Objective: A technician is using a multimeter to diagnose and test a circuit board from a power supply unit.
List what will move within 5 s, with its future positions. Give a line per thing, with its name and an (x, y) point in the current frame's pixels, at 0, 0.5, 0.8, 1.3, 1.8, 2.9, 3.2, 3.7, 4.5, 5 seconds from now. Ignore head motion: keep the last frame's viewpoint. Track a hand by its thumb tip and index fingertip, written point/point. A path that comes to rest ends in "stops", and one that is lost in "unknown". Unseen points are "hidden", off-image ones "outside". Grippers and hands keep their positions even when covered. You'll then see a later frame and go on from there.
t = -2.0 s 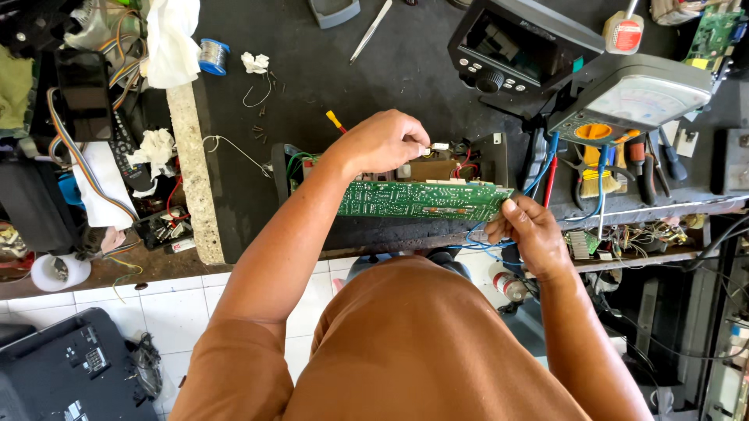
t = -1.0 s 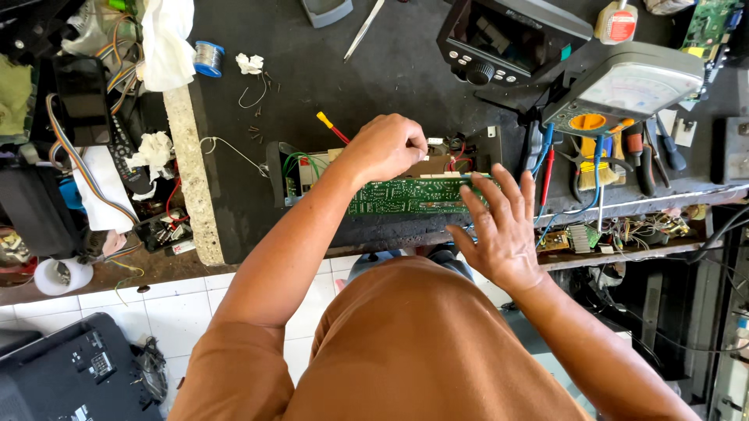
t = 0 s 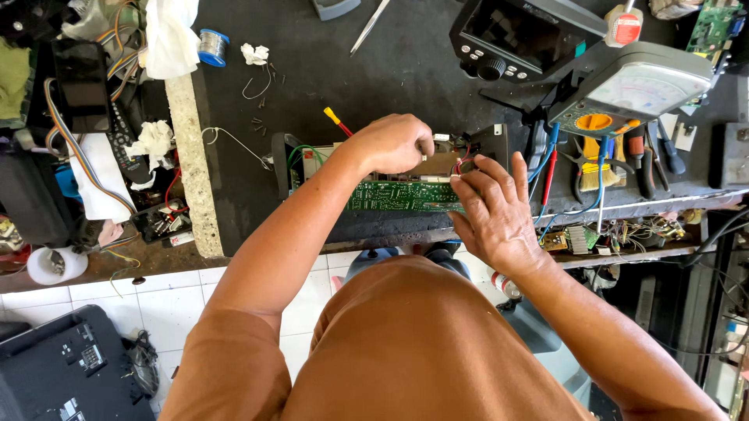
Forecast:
green circuit board: (412, 195) (411, 204) (413, 196) (411, 184) (409, 192) (410, 179) (410, 185) (408, 193) (411, 187) (413, 183)
left hand: (419, 156)/(434, 160) (421, 161)/(431, 161) (429, 153)/(436, 154) (426, 148)/(440, 150) (425, 156)/(433, 146) (428, 147)/(436, 147) (427, 140)/(435, 142) (425, 152)/(437, 157) (425, 147)/(438, 164) (426, 138)/(415, 156)
right hand: (450, 210)/(452, 179) (453, 216)/(449, 194) (446, 214)/(449, 177) (449, 206)/(449, 157) (447, 206)/(448, 166) (451, 205)/(448, 150) (448, 207)/(450, 159) (444, 201)/(451, 168) (447, 196)/(449, 155) (452, 195)/(447, 145)

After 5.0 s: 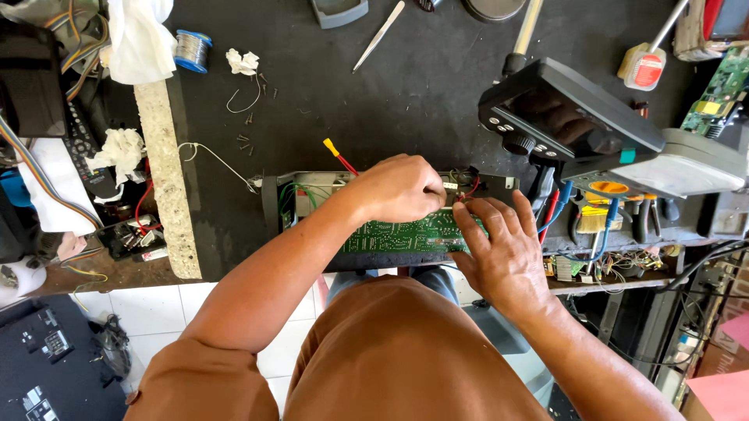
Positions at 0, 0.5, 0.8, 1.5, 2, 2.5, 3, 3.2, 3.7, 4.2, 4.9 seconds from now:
small white wire connector: hidden hidden hidden hidden hidden (443, 177) (425, 186) (429, 199) stops
left hand: (435, 196)/(422, 220) (423, 195)/(434, 209) (423, 198)/(439, 205) (420, 196)/(412, 209) (442, 193)/(436, 197) (434, 177)/(433, 177) (398, 303)/(382, 303) (399, 284)/(391, 272) (417, 246)/(418, 215) (420, 238)/(418, 207) (420, 223)/(417, 200)
right hand: (454, 251)/(456, 206) (447, 240)/(457, 207) (446, 237)/(456, 206) (447, 235)/(456, 205) (450, 236)/(457, 206) (457, 244)/(467, 207) (431, 185)/(417, 184) (436, 202)/(415, 202) (434, 208)/(413, 203) (441, 204)/(422, 201) (435, 195)/(419, 207)

